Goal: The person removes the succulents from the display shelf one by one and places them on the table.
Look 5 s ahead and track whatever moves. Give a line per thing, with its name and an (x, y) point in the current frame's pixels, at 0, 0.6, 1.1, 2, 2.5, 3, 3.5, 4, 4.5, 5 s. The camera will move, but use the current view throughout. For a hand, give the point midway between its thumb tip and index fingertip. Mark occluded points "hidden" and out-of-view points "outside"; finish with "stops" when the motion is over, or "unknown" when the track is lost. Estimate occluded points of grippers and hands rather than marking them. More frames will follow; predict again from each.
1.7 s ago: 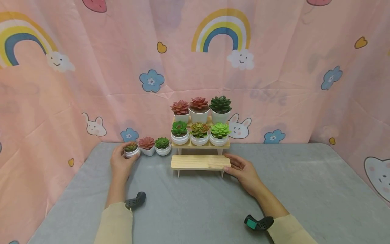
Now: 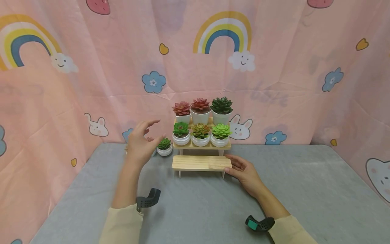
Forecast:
green succulent in round white ribbed pot: (181, 134) (181, 134) (181, 134) (181, 134) (181, 134) (180, 135) (172, 136) (159, 139) (158, 143) (164, 150)
left hand: (169, 127) (189, 134) (191, 134) (191, 133) (190, 134) (189, 135) (181, 137) (168, 138) (167, 143) (173, 151)

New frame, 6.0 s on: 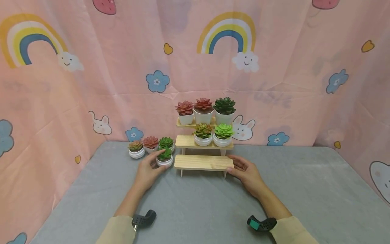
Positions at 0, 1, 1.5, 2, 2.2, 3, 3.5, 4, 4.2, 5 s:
olive-yellow succulent in round white pot: (203, 134) (203, 134) (203, 134) (203, 134) (203, 134) (203, 135) (203, 135) (189, 134) (178, 134) (147, 143)
left hand: (173, 157) (170, 154) (174, 146) (197, 135) (206, 133) (213, 133) (213, 134) (199, 133) (187, 132) (157, 141)

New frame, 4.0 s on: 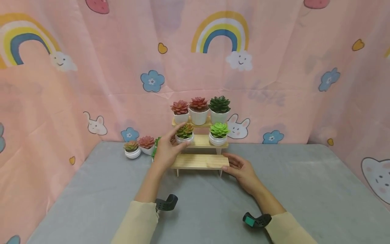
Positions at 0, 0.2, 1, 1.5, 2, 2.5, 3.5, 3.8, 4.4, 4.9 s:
olive-yellow succulent in round white pot: (185, 134) (174, 134) (143, 143) (140, 149) (142, 155) (143, 158) stops
left hand: (194, 132) (183, 131) (152, 140) (149, 146) (152, 153) (152, 155) (152, 156) (150, 156) (151, 150) (179, 143)

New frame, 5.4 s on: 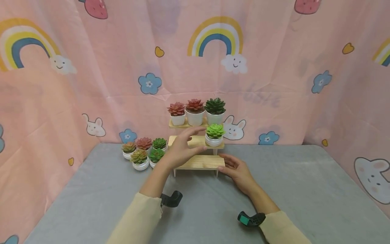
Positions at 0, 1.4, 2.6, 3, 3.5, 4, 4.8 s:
lime-green succulent in round white pot: (215, 135) (212, 135) (133, 136) (115, 139) (114, 149) (117, 157) (120, 163)
left hand: (212, 138) (219, 135) (142, 137) (123, 138) (122, 147) (125, 155) (128, 161)

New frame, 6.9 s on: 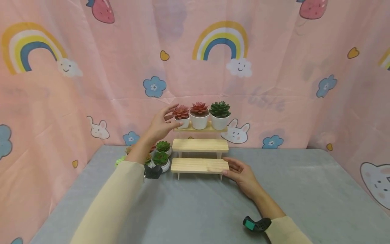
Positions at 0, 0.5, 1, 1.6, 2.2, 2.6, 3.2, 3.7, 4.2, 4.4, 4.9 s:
pink-red succulent in square white pot: (182, 117) (182, 117) (179, 117) (165, 121) (142, 140) (121, 156) (114, 165) (143, 176) (152, 176) (155, 176) (158, 178)
left hand: (186, 113) (191, 114) (189, 114) (175, 120) (150, 139) (129, 155) (121, 163) (153, 174) (161, 173) (164, 173) (166, 176)

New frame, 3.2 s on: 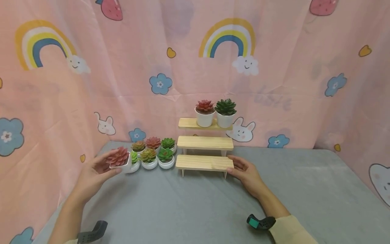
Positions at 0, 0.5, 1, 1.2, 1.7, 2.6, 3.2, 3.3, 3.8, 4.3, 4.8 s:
pink-red succulent in square white pot: (121, 160) (149, 172) (158, 172) (160, 172) (163, 174) (168, 176) stops
left hand: (128, 158) (158, 170) (166, 170) (169, 169) (171, 173) (169, 157) (195, 116) (199, 115) (213, 108) (216, 112) (211, 111)

